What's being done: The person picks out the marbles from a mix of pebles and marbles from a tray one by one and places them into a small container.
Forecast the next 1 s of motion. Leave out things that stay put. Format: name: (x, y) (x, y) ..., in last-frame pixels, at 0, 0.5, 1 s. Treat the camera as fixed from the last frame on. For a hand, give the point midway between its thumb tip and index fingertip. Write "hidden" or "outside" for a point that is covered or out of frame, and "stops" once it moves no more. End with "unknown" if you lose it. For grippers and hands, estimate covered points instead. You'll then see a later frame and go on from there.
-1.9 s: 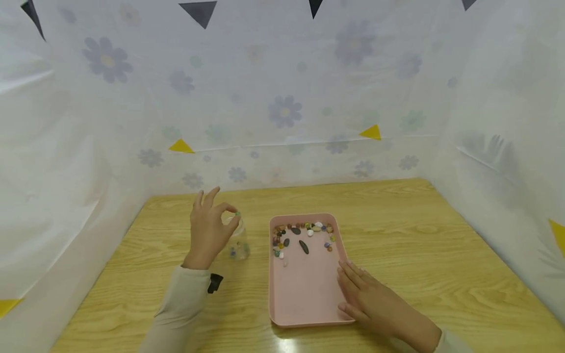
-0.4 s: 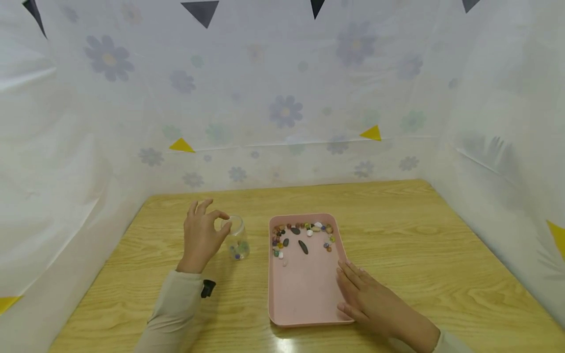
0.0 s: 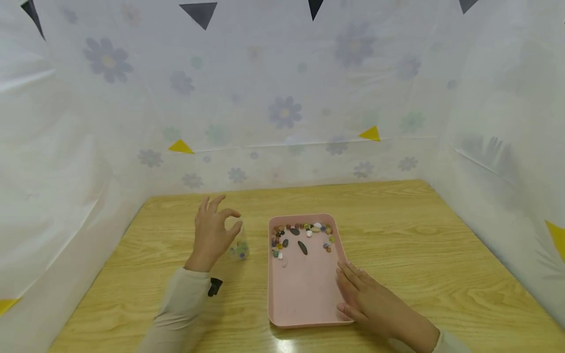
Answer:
left hand: (243, 220) (277, 234) unknown

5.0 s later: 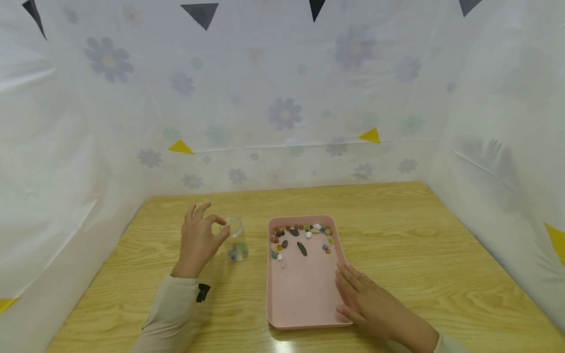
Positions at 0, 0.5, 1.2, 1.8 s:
left hand: (228, 227) (231, 225) (279, 221) (291, 227)

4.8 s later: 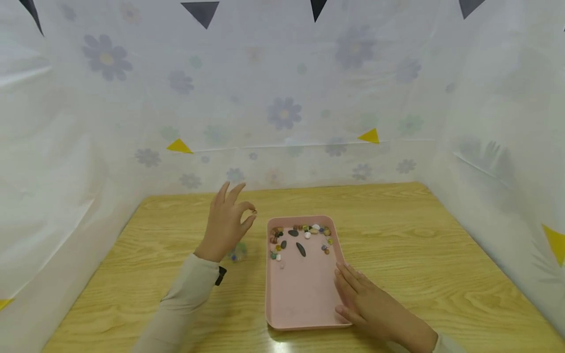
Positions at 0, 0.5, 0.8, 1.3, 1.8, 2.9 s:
orange glass marble: (255, 214) (232, 220) hidden hidden hidden hidden
left hand: (257, 214) (234, 221) (233, 222) (233, 222) (234, 221) (294, 207)

